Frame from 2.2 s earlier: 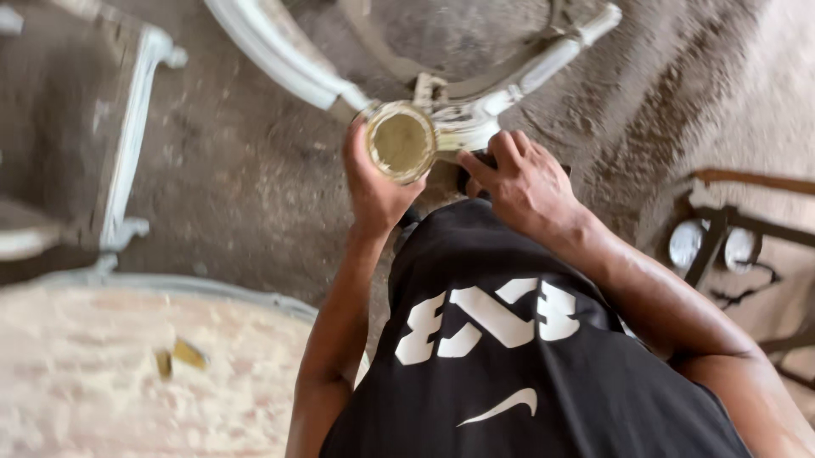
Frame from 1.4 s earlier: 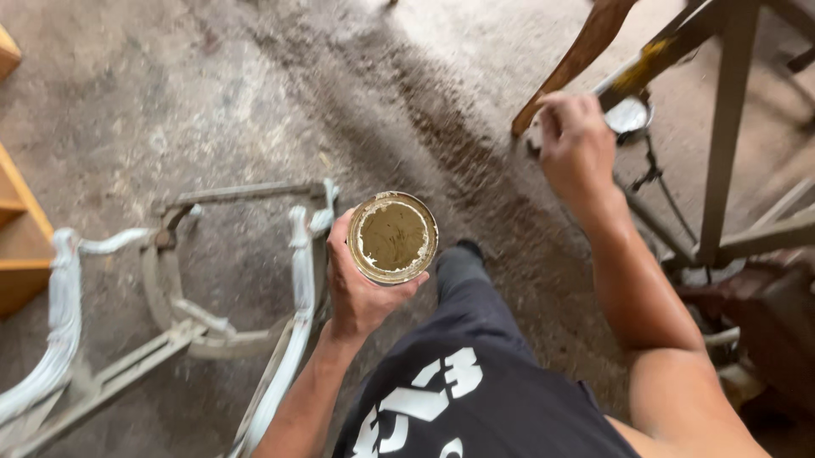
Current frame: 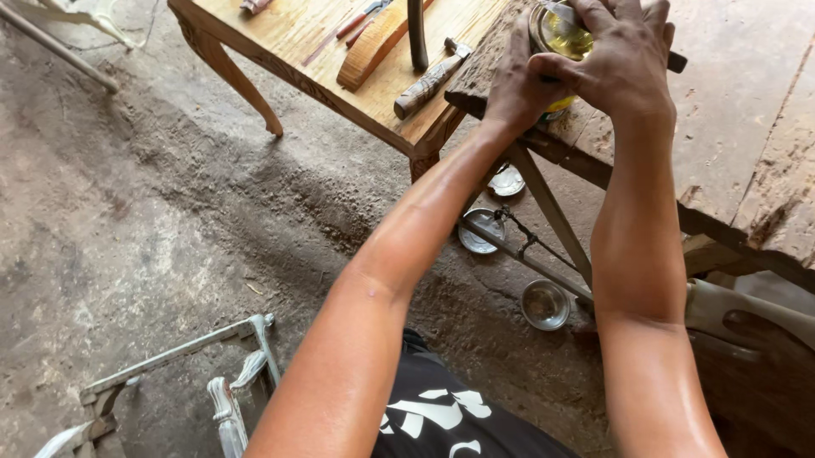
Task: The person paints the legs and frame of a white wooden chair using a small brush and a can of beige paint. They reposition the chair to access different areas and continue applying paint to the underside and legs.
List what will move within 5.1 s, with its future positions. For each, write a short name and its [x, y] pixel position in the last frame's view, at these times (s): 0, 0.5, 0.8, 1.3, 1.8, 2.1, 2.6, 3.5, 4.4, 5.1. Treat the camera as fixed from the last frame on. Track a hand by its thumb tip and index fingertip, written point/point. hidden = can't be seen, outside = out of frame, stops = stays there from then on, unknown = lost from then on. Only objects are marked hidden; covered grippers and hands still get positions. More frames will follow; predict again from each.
green and yellow tin can: [555, 66] [532, 83] [548, 69] [515, 101] hidden hidden hidden hidden hidden hidden
white wooden armchair frame: [172, 407] [172, 407] [172, 407] [172, 407] [172, 407] [172, 407] outside outside outside outside
narrow putty knife with dark handle: [662, 56] [644, 32] [663, 30] hidden hidden hidden hidden hidden hidden hidden
round gold can lid: [565, 32] [546, 23] [567, 1] hidden hidden hidden hidden hidden hidden hidden
left hand: [578, 89]/[526, 22] [428, 205]/[401, 158] [404, 239]/[379, 194] [328, 251]/[352, 213] outside outside outside outside outside outside
right hand: [531, 62]/outside [511, 58]/outside [540, 57]/outside [393, 181]/[380, 135] [243, 455]/[223, 447] outside/[256, 449] outside outside [23, 452]/[27, 438] outside

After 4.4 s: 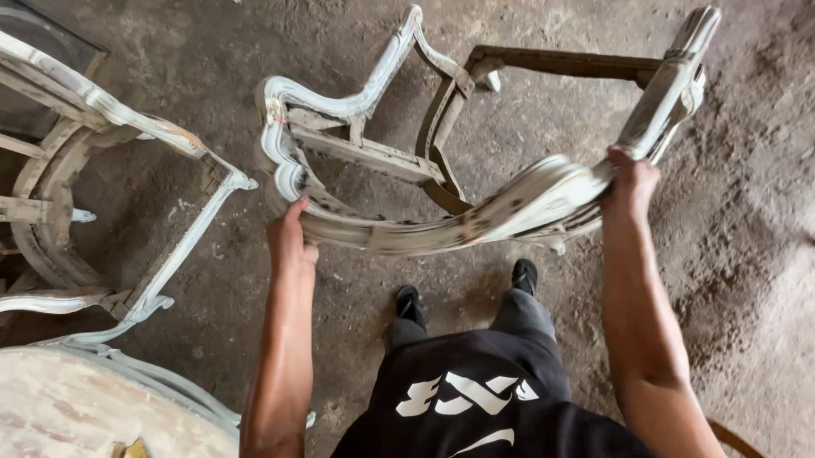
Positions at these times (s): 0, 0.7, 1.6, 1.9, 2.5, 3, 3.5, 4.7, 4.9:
white wooden armchair frame: [478, 159] [637, 26] outside outside outside outside outside outside outside
left hand: [304, 198]/[303, 192] outside unknown
right hand: [612, 149]/[619, 142] outside outside outside outside outside outside outside outside

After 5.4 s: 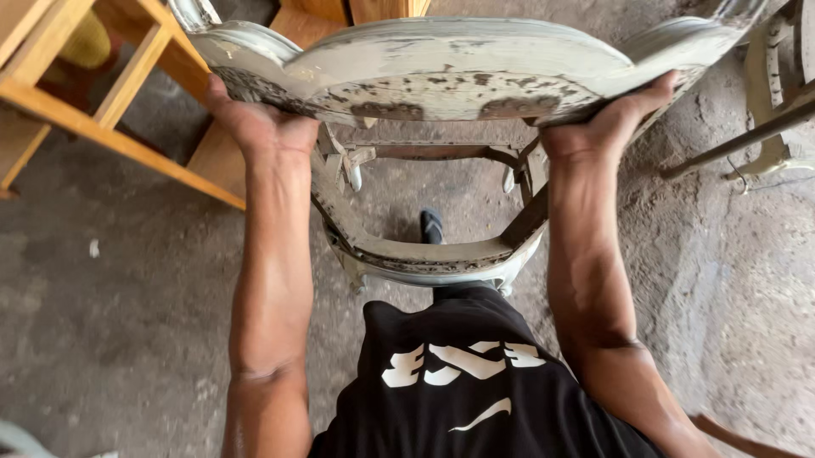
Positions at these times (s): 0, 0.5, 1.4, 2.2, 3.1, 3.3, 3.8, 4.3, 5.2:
white wooden armchair frame: [439, 140] [428, 91] [417, 138] [392, 203] [433, 185] stops
left hand: [210, 78]/[255, 45] outside [300, 38]/[321, 71] [287, 261]/[310, 246] outside outside outside unknown
right hand: [671, 86]/[612, 59] outside [551, 98]/[528, 87] [477, 301]/[455, 283] outside outside unknown

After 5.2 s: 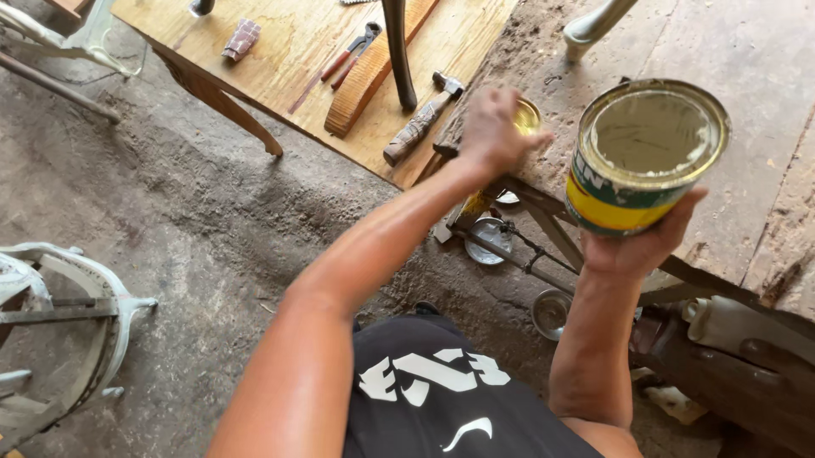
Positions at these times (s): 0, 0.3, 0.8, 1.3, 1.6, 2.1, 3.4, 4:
green and yellow tin can: [641, 159] [529, 170] [150, 402] outside outside outside [126, 386] [70, 407]
narrow putty knife with dark handle: [600, 120] [588, 116] [221, 322] outside outside outside [123, 378] [55, 384]
left hand: [548, 134]/[511, 88] [452, 181]/[435, 123] [194, 408]/[85, 447] outside outside [19, 457]/outside [140, 370]/[97, 400] [88, 389]/[57, 436]
right hand: [707, 194]/[666, 145] [594, 186]/[546, 147] [189, 315]/[181, 304] [31, 456]/outside outside outside [130, 373]/[126, 379] [61, 376]/[58, 377]

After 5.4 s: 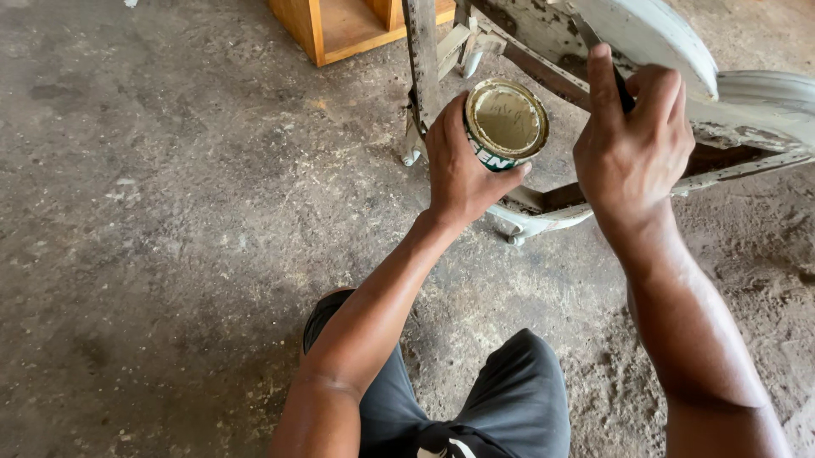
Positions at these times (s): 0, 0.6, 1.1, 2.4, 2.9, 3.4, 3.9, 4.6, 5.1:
green and yellow tin can: [504, 125] [502, 123] [524, 181] [549, 195] [539, 197] [537, 193] [554, 213] [554, 238] [586, 233]
narrow putty knife with dark handle: [606, 61] [562, 39] [555, 180] [736, 149] [753, 168] [750, 167] [685, 177] [642, 226] [614, 258]
left hand: [525, 165]/[463, 91] [522, 167]/[460, 92] [520, 216]/[517, 141] [547, 232]/[536, 159] [535, 234]/[529, 161] [537, 231]/[527, 159] [547, 249]/[548, 176] [545, 274]/[575, 211] [578, 263]/[591, 195]
right hand: [631, 84]/[607, 40] [606, 59]/[590, 19] [578, 200]/[571, 178] [707, 159]/[752, 151] [733, 191]/[764, 180] [734, 167]/[773, 158] [687, 202]/[698, 180] [566, 263]/[565, 241] [648, 268]/[637, 268]

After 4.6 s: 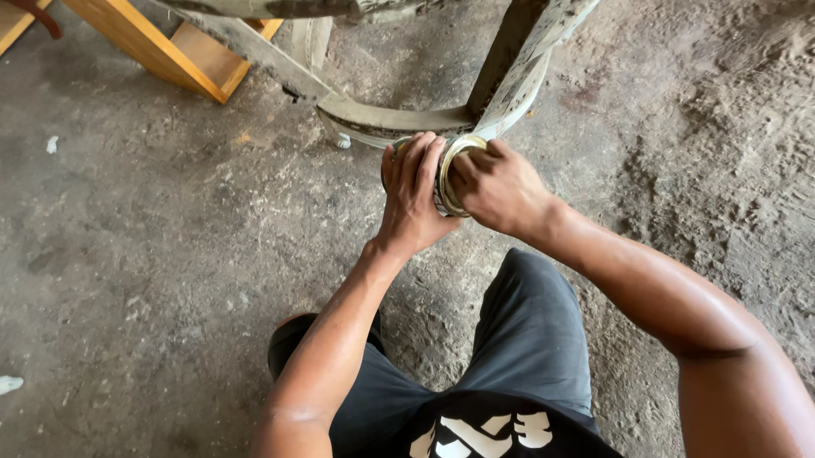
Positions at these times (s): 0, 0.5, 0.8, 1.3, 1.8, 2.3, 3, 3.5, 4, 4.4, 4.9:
green and yellow tin can: [443, 174] [462, 156] [437, 126] [424, 132] [428, 135] [430, 137] [430, 136] [436, 138] [441, 160] [440, 163] [382, 98]
narrow putty knife with dark handle: [508, 118] [502, 164] [589, 49] [578, 13] outside outside [573, 4] [518, 56] [465, 163] [462, 123] [457, 54]
left hand: [465, 208]/[436, 141] [482, 184]/[432, 120] [465, 165]/[394, 98] [453, 169]/[382, 103] [457, 172]/[387, 104] [458, 174]/[391, 106] [456, 174]/[392, 107] [457, 173]/[397, 106] [472, 191]/[440, 129] [464, 190]/[451, 127] [421, 129]/[317, 85]
right hand: [471, 191]/[459, 169] [541, 156]/[531, 162] [606, 76]/[597, 65] [564, 17]/outside [589, 10]/outside [577, 12]/outside [555, 16]/outside [542, 83]/[533, 58] [486, 179]/[469, 156] [481, 179]/[476, 180] [495, 68]/[485, 53]

